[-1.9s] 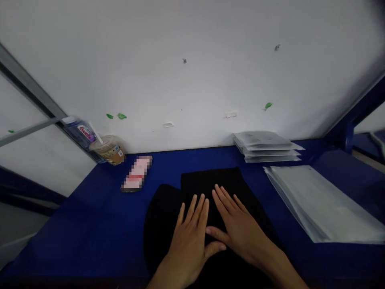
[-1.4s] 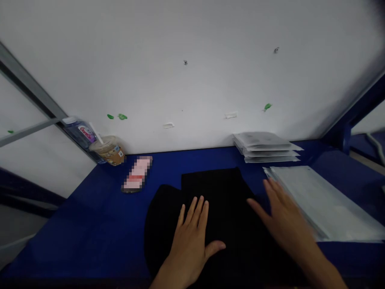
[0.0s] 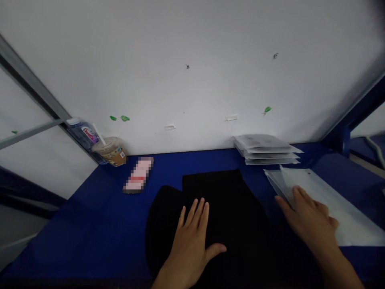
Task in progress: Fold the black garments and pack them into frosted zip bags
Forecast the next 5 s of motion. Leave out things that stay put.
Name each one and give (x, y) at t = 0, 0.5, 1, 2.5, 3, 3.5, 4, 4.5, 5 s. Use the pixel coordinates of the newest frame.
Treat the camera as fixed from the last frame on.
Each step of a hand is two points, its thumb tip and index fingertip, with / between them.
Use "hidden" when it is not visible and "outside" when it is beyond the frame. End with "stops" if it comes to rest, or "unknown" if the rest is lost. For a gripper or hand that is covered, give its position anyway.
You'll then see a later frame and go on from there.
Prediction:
black garment: (209, 223) (209, 229) (212, 225) (225, 206) (228, 199) (218, 201) (210, 202) hidden hidden
frosted zip bag: (313, 199) (216, 193) (199, 177) (198, 178) (203, 182) (212, 196) (211, 202) (211, 206) (211, 208)
left hand: (224, 248)/(211, 203) (206, 224)/(206, 206) (182, 208)/(188, 195) (190, 211)/(201, 186) (208, 223)/(223, 193) (209, 231)/(225, 209) (205, 227)/(213, 223) (199, 226)/(208, 231) (197, 223)/(205, 224)
right hand: (281, 194)/(294, 186) (227, 222)/(207, 208) (220, 206)/(228, 201) (226, 197)/(227, 192) (220, 197)/(227, 188) (217, 191)/(216, 185) (226, 184)/(212, 188) (245, 228)/(238, 220) (203, 218)/(195, 195)

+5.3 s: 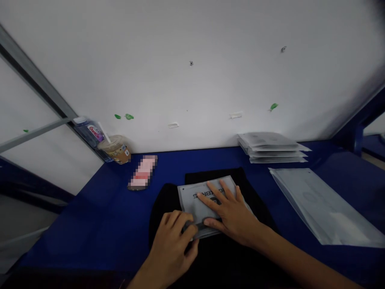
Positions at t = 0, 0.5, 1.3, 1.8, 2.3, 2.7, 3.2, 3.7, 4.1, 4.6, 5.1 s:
frosted zip bag: (215, 206) (216, 206) (216, 211) (214, 211) (214, 212) (216, 206) (260, 142) (268, 136) (271, 136) stops
black garment: (218, 241) (218, 241) (218, 241) (218, 241) (218, 241) (218, 241) (218, 241) (218, 241) (218, 241) (219, 226) (219, 224)
left hand: (193, 235)/(199, 233) (183, 231)/(184, 246) (168, 228)/(177, 231) (230, 227)/(211, 193) (212, 222)/(196, 190) (187, 208)/(179, 186) (194, 212)/(187, 190) (198, 214)/(190, 191) (192, 202)/(186, 186) (188, 172)/(185, 168) (185, 195)/(187, 195)
right hand: (206, 221)/(199, 194) (195, 240)/(189, 244) (267, 239)/(251, 230) (211, 217)/(212, 191) (211, 218)/(212, 192) (229, 223)/(220, 224) (289, 136)/(291, 133) (281, 143)/(282, 142) (265, 158)/(263, 150) (240, 169)/(239, 168) (258, 194)/(254, 193)

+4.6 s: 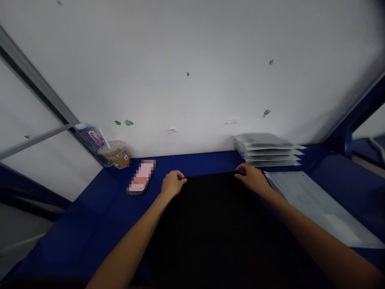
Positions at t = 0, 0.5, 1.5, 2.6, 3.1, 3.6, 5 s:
black garment: (215, 229) (215, 227) (214, 229) (206, 209) (212, 207) (224, 204) (215, 207)
left hand: (186, 176)/(183, 172) (183, 200)/(185, 199) (162, 263)/(170, 261) (151, 216)/(146, 222) (166, 207)/(162, 212) (202, 223)/(214, 210) (228, 229)/(232, 218)
right hand: (237, 174)/(236, 172) (254, 198)/(250, 197) (290, 259)/(284, 250) (202, 252)/(192, 216) (200, 253)/(192, 215) (215, 224)/(204, 199) (227, 207)/(224, 193)

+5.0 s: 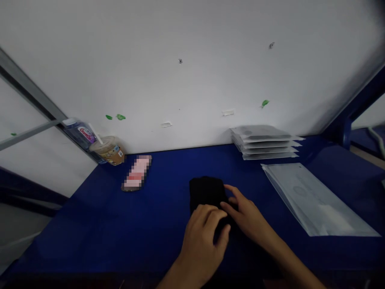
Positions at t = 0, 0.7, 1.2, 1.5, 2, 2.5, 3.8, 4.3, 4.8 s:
black garment: (211, 201) (215, 216) (211, 219) (214, 217) (215, 211) (211, 194) (200, 184) hidden hidden
frosted zip bag: (312, 200) (276, 185) (195, 173) (181, 177) (179, 178) (180, 173) (187, 177) (188, 178) (200, 187)
left hand: (223, 222)/(227, 212) (234, 244)/(234, 206) (186, 190)/(191, 180) (176, 197)/(182, 181) (176, 199)/(182, 181) (179, 206)/(191, 179) (190, 211)/(215, 181) (191, 210)/(217, 187) (196, 222)/(218, 203)
right hand: (222, 201)/(220, 187) (269, 200)/(257, 192) (234, 190)/(230, 181) (220, 218)/(232, 204) (219, 216)/(223, 192) (214, 183)/(216, 180) (201, 179)/(200, 176) unknown

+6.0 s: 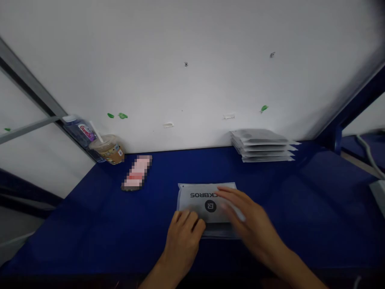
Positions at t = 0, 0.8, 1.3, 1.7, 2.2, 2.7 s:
frosted zip bag: (209, 210) (213, 209) (210, 212) (207, 209) (206, 207) (225, 176)
left hand: (198, 221)/(202, 230) (178, 234)/(182, 242) (168, 223)/(176, 229) (217, 223)/(205, 190) (203, 215)/(192, 187) (184, 192)/(184, 184)
right hand: (221, 211)/(214, 200) (197, 237)/(195, 246) (253, 235)/(241, 224) (204, 211)/(206, 186) (205, 220)/(204, 190) (242, 158)/(236, 158)

